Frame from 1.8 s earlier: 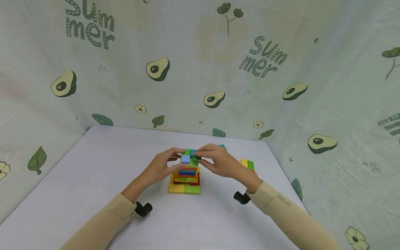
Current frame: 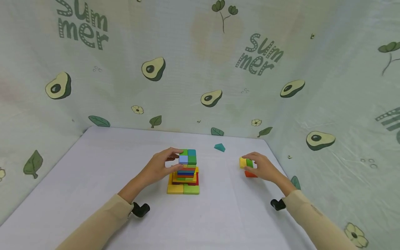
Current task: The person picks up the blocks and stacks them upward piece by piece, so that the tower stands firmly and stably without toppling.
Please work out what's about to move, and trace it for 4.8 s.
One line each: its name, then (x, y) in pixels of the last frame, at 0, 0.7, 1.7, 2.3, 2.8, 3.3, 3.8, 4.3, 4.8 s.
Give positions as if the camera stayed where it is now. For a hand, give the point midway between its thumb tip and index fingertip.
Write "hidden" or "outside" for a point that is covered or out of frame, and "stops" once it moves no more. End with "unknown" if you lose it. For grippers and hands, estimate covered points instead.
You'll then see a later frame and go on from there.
yellow rectangular block: (242, 162) (242, 163) (224, 172) (219, 173) (201, 151) (189, 151) stops
right hand: (245, 165) (242, 165) (226, 175) (221, 175) (203, 154) (191, 154) (190, 155) (191, 153) (228, 158)

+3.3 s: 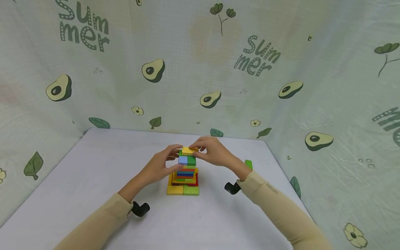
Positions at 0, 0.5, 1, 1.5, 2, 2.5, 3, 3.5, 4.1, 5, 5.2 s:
green rectangular block: (249, 164) (249, 164) (249, 164) (249, 164) (249, 164) (247, 165) (244, 164) (241, 162) (209, 153) (187, 157) (187, 157)
right hand: (191, 154) (190, 154) (191, 153) (228, 158) (250, 165) (250, 167) (245, 167) (243, 164) (211, 157) (189, 161) (189, 162)

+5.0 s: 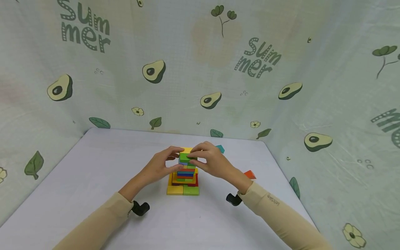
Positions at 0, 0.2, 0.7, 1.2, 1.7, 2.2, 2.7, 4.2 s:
orange triangular block: (250, 174) (250, 174) (250, 174) (250, 174) (250, 174) (249, 176) (239, 169) hidden
right hand: (189, 162) (189, 162) (189, 162) (215, 163) (247, 175) (254, 178) (242, 171) unknown

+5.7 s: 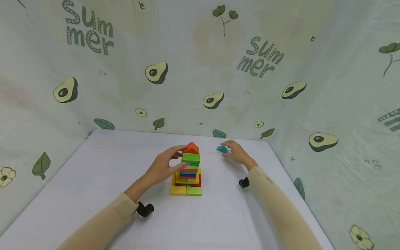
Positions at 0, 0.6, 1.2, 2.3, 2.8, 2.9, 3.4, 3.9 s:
teal triangular block: (222, 149) (220, 154) (216, 150) (193, 155) (193, 154) stops
right hand: (223, 150) (224, 156) (220, 151) (197, 155) (196, 154) stops

